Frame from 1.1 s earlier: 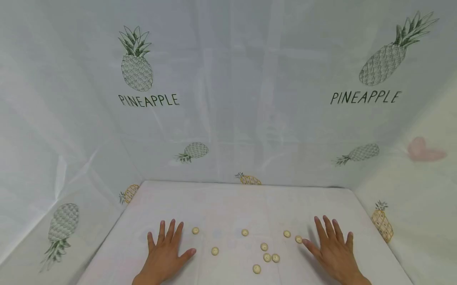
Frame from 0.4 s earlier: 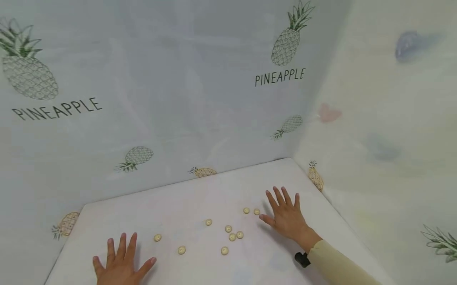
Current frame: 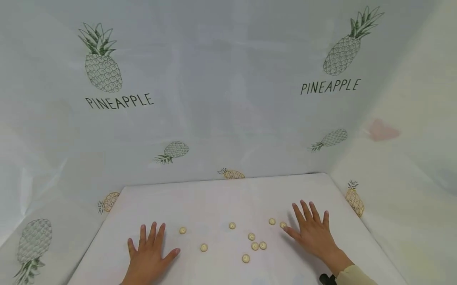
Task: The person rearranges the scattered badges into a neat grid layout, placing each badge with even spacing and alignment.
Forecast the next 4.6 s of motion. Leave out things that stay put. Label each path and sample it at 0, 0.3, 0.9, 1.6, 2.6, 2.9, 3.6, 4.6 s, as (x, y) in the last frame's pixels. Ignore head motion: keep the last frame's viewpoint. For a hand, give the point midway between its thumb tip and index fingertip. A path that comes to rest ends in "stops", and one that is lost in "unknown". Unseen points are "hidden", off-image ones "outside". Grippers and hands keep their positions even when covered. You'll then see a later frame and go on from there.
left hand: (169, 242) (173, 239) (176, 237) (176, 235) (180, 237) stops
right hand: (291, 219) (289, 219) (287, 219) (286, 218) (287, 217) (279, 221) (275, 225) (275, 226)

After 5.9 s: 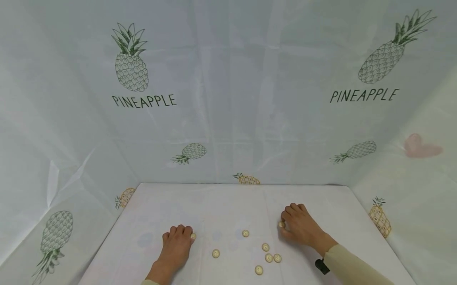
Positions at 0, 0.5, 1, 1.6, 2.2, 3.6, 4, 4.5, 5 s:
round gold badge: (282, 225) (275, 215) (267, 208) stops
right hand: (287, 228) (280, 217) (271, 210) (267, 210) (266, 211) (287, 219) (302, 238) (303, 244) (303, 244)

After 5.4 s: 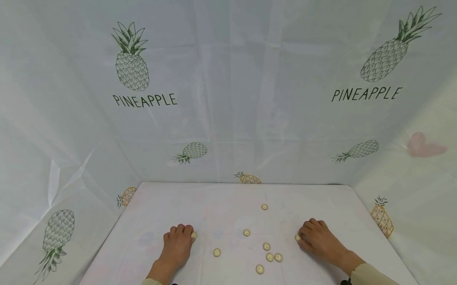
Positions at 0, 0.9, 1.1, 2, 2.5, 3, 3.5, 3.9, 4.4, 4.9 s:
round gold badge: (298, 237) (291, 230) (286, 225) (273, 220) (264, 210) (253, 207) stops
right hand: (303, 243) (297, 232) (291, 227) (278, 221) (269, 214) (258, 209) stops

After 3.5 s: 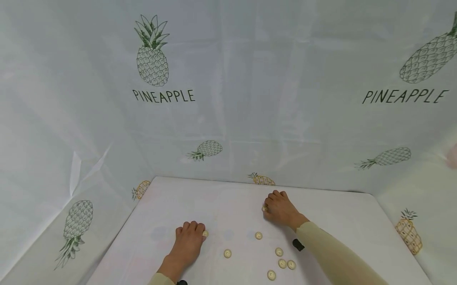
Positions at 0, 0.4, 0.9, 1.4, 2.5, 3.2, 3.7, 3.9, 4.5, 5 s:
round gold badge: (258, 236) (258, 236) (258, 236) (258, 236) (258, 235) (259, 236) (259, 236) (259, 236) (259, 231) (260, 210)
right hand: (269, 212) (268, 213) (268, 212) (271, 213) (261, 238) (261, 241) (261, 241) (261, 241) (262, 235) (264, 213)

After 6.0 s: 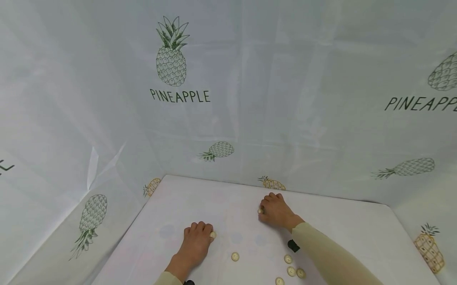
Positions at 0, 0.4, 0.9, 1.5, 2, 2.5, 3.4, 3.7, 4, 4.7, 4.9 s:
round gold badge: (301, 273) (301, 273) (301, 273) (301, 273) (301, 273) (301, 271) (303, 264) stops
right hand: (264, 215) (265, 216) (275, 217) (301, 243) (308, 267) (303, 277) (307, 271) stops

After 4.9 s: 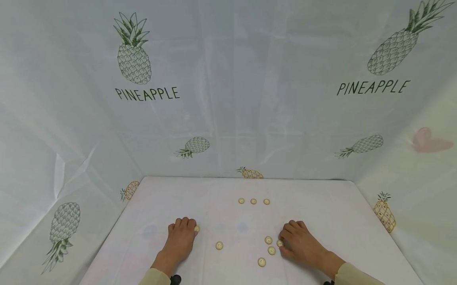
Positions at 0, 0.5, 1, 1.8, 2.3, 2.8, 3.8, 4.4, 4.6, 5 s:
round gold badge: (281, 243) (280, 239) (277, 227) (269, 212) stops
right hand: (283, 248) (284, 243) (281, 230) (273, 215) (272, 216) (272, 216) (272, 216) (273, 215) (278, 213) (283, 221)

